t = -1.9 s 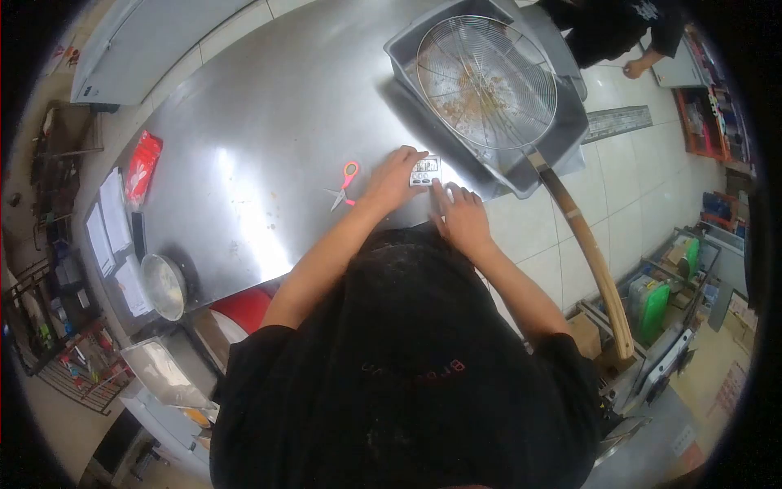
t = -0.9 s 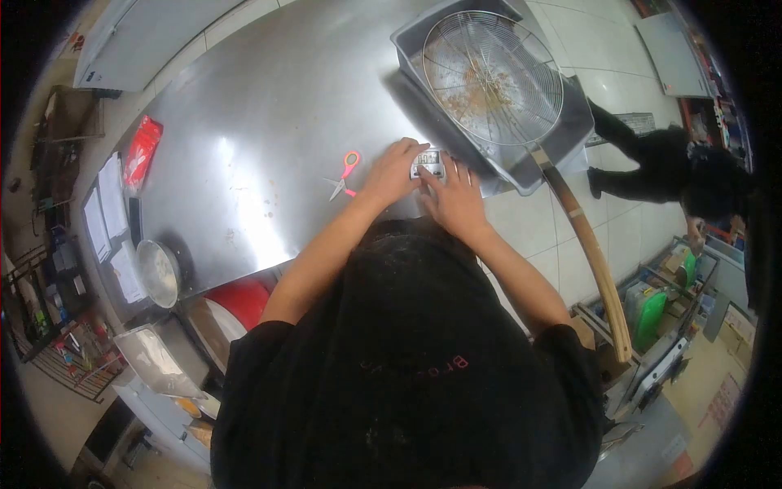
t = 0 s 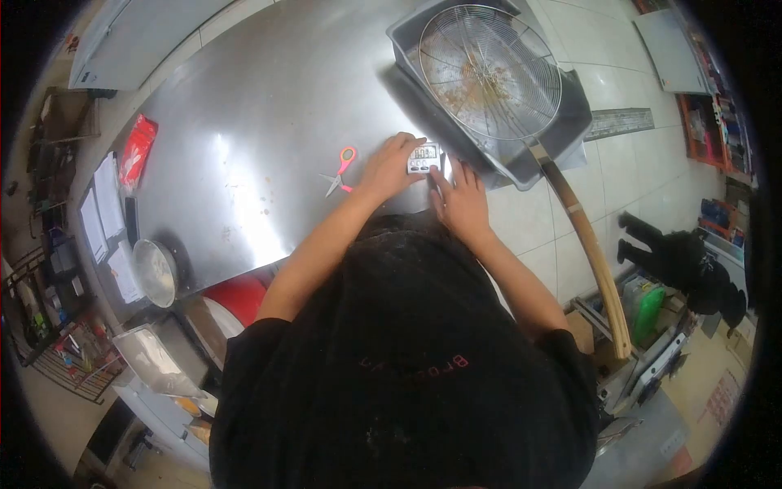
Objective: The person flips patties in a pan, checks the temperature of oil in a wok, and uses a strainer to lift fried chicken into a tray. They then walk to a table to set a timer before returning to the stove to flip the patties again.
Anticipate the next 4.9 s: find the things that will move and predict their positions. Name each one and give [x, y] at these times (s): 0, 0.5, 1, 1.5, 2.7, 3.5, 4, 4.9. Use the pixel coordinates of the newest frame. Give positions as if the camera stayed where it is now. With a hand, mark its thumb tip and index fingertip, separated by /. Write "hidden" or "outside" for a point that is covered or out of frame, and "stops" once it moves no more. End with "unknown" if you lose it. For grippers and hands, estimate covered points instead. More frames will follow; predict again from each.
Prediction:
wooden-handled wire strainer with fried chicken: hidden [543, 456] [543, 456] [543, 456] [543, 456] [551, 458] [562, 460] [559, 461]
left hand: [422, 172]/[425, 138] [421, 186]/[422, 137] [439, 331]/[443, 312] [545, 349]/[545, 344] [611, 386]/[606, 384] [578, 453]/[578, 450] [594, 448]/[595, 445] [626, 411]/[624, 407]
right hand: [437, 190]/[437, 164] [458, 226]/[456, 234] [447, 354]/[438, 354] [491, 382]/[491, 378] [597, 442]/[604, 432] [596, 444]/[593, 444] [614, 436]/[605, 437] [643, 398]/[630, 398]

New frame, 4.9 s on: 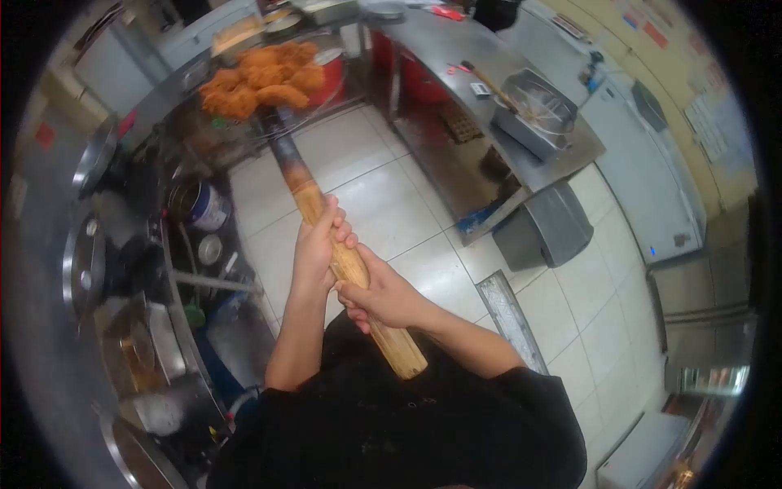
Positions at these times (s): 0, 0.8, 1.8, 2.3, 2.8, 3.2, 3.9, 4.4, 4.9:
wooden-handled wire strainer with fried chicken: [266, 98] [512, 56] [525, 101] stops
fine-mesh metal skimmer: [128, 355] [128, 355] [128, 355] [128, 355] [128, 355] [108, 357] [102, 351] [92, 331] [90, 318]
left hand: [332, 195]/[333, 203] [480, 74]/[473, 87] [291, 286]/[297, 297] [347, 384]/[354, 383] [312, 429]/[317, 424] [286, 391]/[292, 388] unknown
right hand: [340, 285]/[338, 244] [438, 86]/[453, 88] [412, 263]/[412, 265] [176, 284]/[170, 274] [150, 329]/[153, 326] [147, 312]/[148, 309] [156, 321]/[159, 317] [160, 333]/[154, 325] [160, 324]/[156, 318]

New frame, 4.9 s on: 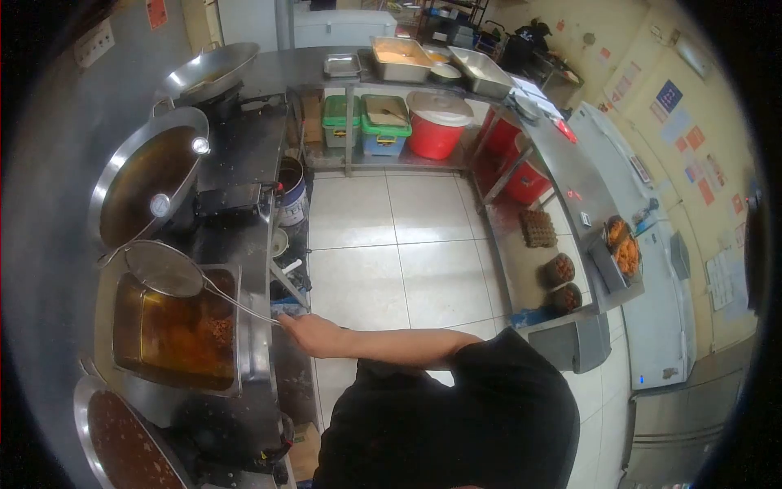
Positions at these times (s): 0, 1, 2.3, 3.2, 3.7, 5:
fine-mesh metal skimmer: [169, 270] [178, 290] [59, 352] [147, 480] outside [100, 467]
right hand: [295, 332]/[290, 321] [299, 351]/[295, 340] [127, 400]/[107, 395] outside outside outside

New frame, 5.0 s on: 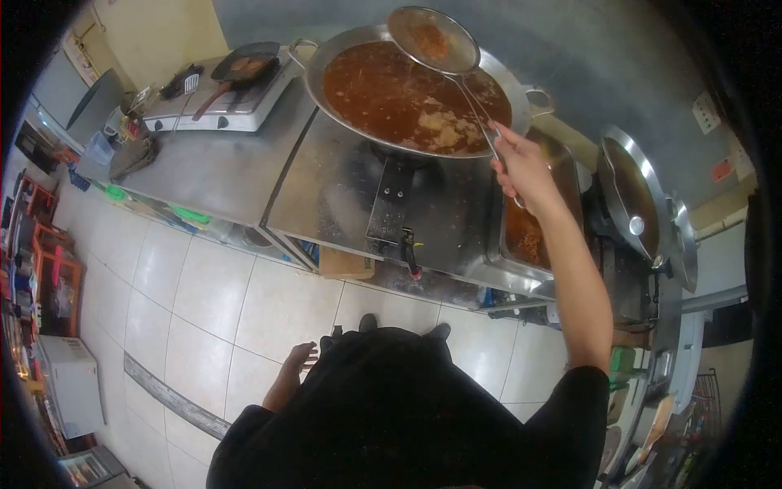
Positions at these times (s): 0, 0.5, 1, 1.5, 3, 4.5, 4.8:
fine-mesh metal skimmer: [436, 44] [426, 58] [432, 76] [443, 68] [466, 78] [576, 218] [575, 85]
left hand: [318, 343]/[317, 341] [316, 344]/[319, 346] [318, 344]/[322, 346] [316, 342]/[319, 343] [316, 344]/[319, 347] [321, 334]/[323, 338] [322, 326]/[324, 330]
right hand: [499, 138]/[493, 120] [518, 129]/[507, 117] [523, 146]/[512, 132] [529, 149]/[521, 132] [552, 173]/[542, 164] [555, 328]/[562, 316] [600, 220]/[608, 195]

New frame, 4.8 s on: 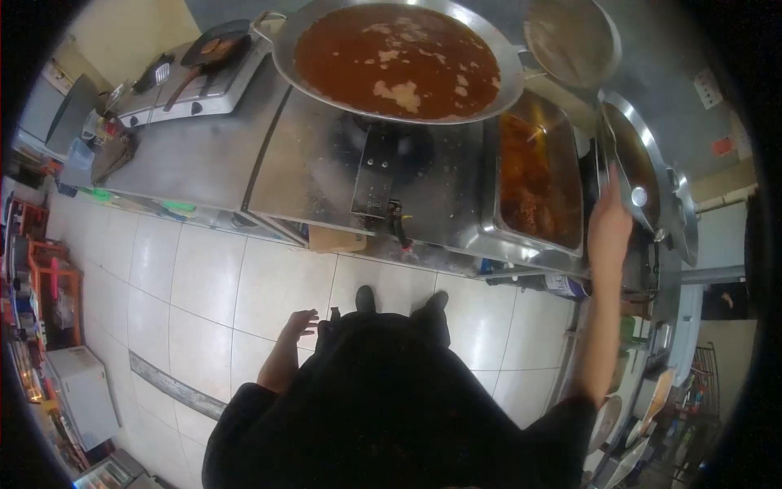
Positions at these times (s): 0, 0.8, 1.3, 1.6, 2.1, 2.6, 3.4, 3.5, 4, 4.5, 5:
fine-mesh metal skimmer: [574, 44] [406, 84] [327, 69] [320, 52] [378, 19] [426, 21] outside [594, 44] [422, 49] [583, 85] [580, 213]
left hand: [314, 307]/[317, 310] [313, 340]/[318, 340] [302, 323]/[308, 326] [303, 339]/[308, 341] [303, 326]/[308, 328] [307, 326]/[311, 329] [306, 326]/[308, 327] [306, 326]/[308, 327] [309, 327]/[313, 330] [316, 325]/[318, 330] [313, 301]/[316, 304]
right hand: [605, 193]/[613, 166] [465, 133]/[458, 120] [428, 118]/[420, 103] [433, 112]/[424, 94] [487, 113]/[478, 95] [517, 123]/[507, 103] [582, 69]/[568, 51] [616, 51]/[599, 31] [525, 126]/[514, 108] [612, 235]/[600, 230] [553, 323]/[557, 312]

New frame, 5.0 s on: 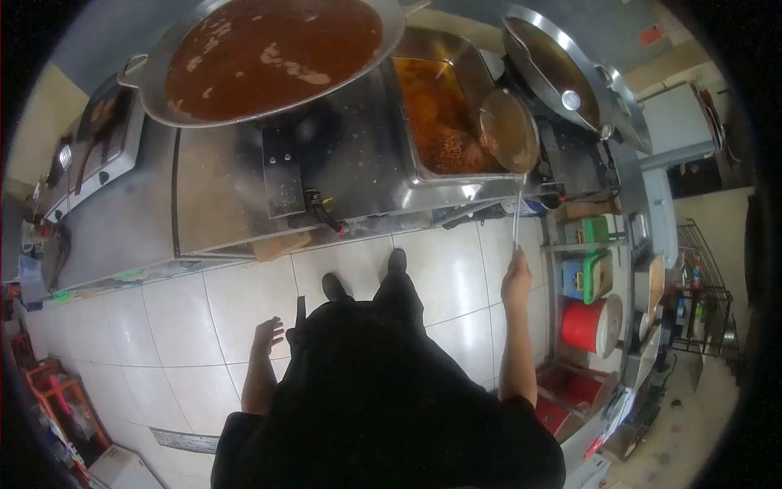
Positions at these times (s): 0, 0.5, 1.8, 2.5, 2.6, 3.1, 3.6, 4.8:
fine-mesh metal skimmer: [510, 134] [490, 132] [322, 51] [156, 98] [148, 93] [164, 33] [229, 2] [497, 119]
left hand: [275, 314]/[280, 315] [286, 327]/[291, 330] [294, 347]/[300, 349] [279, 336]/[286, 337] [280, 341]/[286, 341] [278, 347]/[285, 347] [278, 341]/[284, 342] [278, 328]/[282, 332]
right hand: [516, 256]/[518, 243] [506, 251]/[508, 235] [393, 71]/[384, 64] [247, 88]/[248, 74] [245, 83]/[245, 69] [299, 32]/[291, 24] [385, 23]/[374, 14] [510, 241]/[512, 227]

